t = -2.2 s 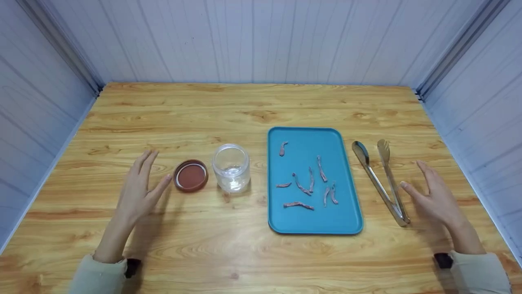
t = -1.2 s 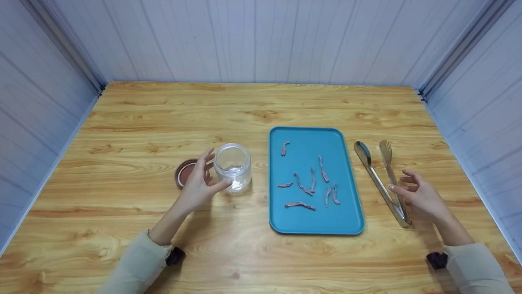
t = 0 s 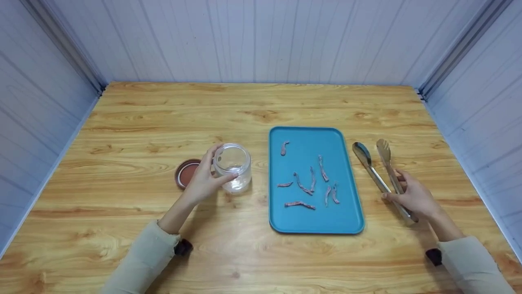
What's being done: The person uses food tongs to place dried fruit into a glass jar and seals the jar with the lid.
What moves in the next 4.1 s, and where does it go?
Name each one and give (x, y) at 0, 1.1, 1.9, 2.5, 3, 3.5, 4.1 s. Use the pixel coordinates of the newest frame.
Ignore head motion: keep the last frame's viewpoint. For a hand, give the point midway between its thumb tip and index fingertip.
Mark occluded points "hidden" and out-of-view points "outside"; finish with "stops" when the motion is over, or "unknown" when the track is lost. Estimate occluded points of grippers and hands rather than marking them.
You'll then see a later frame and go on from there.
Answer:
metal food tongs: (383, 179) (394, 167) (386, 166) (373, 170) (361, 171) (351, 171) (346, 170)
right hand: (387, 180) (403, 180) (398, 180) (383, 181) (371, 180) (361, 180) (356, 180)

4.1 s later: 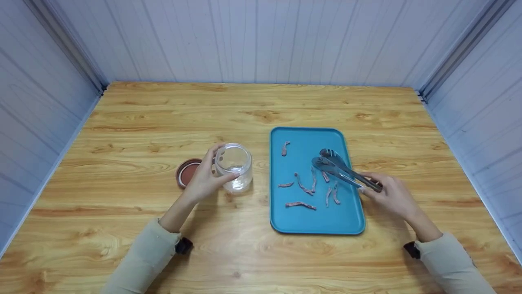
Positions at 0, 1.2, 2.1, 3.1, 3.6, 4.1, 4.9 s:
metal food tongs: (347, 171) (348, 172) (332, 154) (284, 154) (269, 156) (276, 152) (323, 148)
right hand: (357, 181) (362, 182) (345, 163) (299, 161) (285, 163) (292, 159) (335, 155)

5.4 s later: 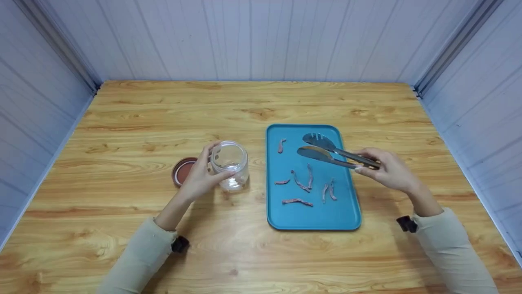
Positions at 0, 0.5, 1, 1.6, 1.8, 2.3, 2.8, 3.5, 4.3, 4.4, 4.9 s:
metal food tongs: (338, 156) (347, 166) (343, 169) (341, 172) (341, 172) (342, 167) (340, 160) (317, 154) (286, 144) (283, 144) (269, 144)
thin dried fruit strip: (311, 177) (311, 177) (311, 177) (311, 177) (311, 179) (314, 174) (309, 164) (284, 161) (255, 151) (252, 151) (238, 148)
right hand: (351, 161) (359, 170) (355, 173) (354, 175) (356, 177) (358, 173) (356, 166) (332, 159) (305, 150) (302, 150) (287, 151)

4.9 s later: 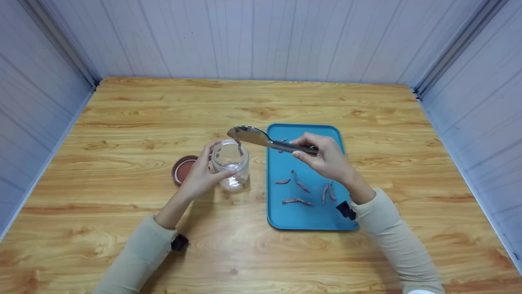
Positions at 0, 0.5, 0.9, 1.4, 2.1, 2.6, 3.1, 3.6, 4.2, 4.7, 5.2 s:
metal food tongs: (272, 143) (272, 144) (291, 138) (316, 148) (344, 166) (365, 179) (370, 184) (367, 186) (366, 185) (371, 178) (364, 173)
curved dried fruit strip: (331, 191) (331, 191) (331, 191) (331, 191) (331, 191) (331, 191) (331, 191) (331, 191) (329, 192) (327, 183) (319, 175)
right hand: (290, 150) (290, 151) (306, 145) (329, 155) (359, 172) (379, 183) (386, 190) (384, 192) (384, 191) (387, 186) (380, 179)

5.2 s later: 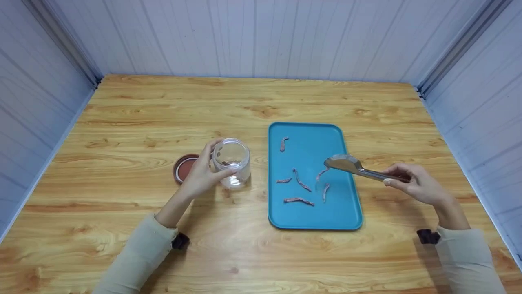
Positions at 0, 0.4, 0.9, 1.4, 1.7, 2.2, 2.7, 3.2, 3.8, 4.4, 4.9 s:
metal food tongs: (366, 172) (350, 168) (332, 156) (314, 147) (303, 142) (282, 144) (280, 145) (294, 141) (317, 145) (324, 144) (317, 143)
curved dried fruit strip: (321, 174) (304, 173) (287, 161) (267, 152) (257, 149) (238, 151) hidden hidden hidden hidden hidden
right hand: (382, 179) (366, 174) (349, 160) (331, 151) (321, 147) (301, 149) (297, 150) (310, 147) (329, 150) (336, 149) (327, 151)

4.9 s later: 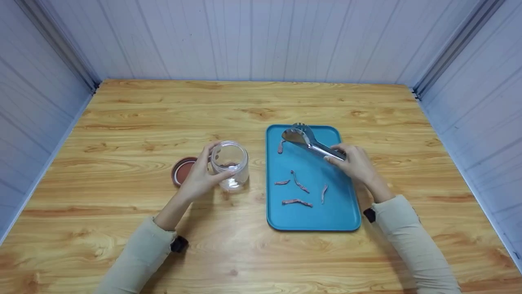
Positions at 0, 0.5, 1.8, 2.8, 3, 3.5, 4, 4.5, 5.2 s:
metal food tongs: (315, 145) (310, 146) (308, 151) (321, 148) (322, 145) (318, 141) (292, 146) (274, 153) (288, 150)
hooked dried fruit strip: (281, 147) (281, 147) (274, 150) (283, 144) (284, 142) (274, 138) (248, 146) (229, 157) hidden
right hand: (325, 152) (320, 154) (318, 158) (333, 154) (336, 152) (331, 150) (308, 155) (290, 161) (303, 158)

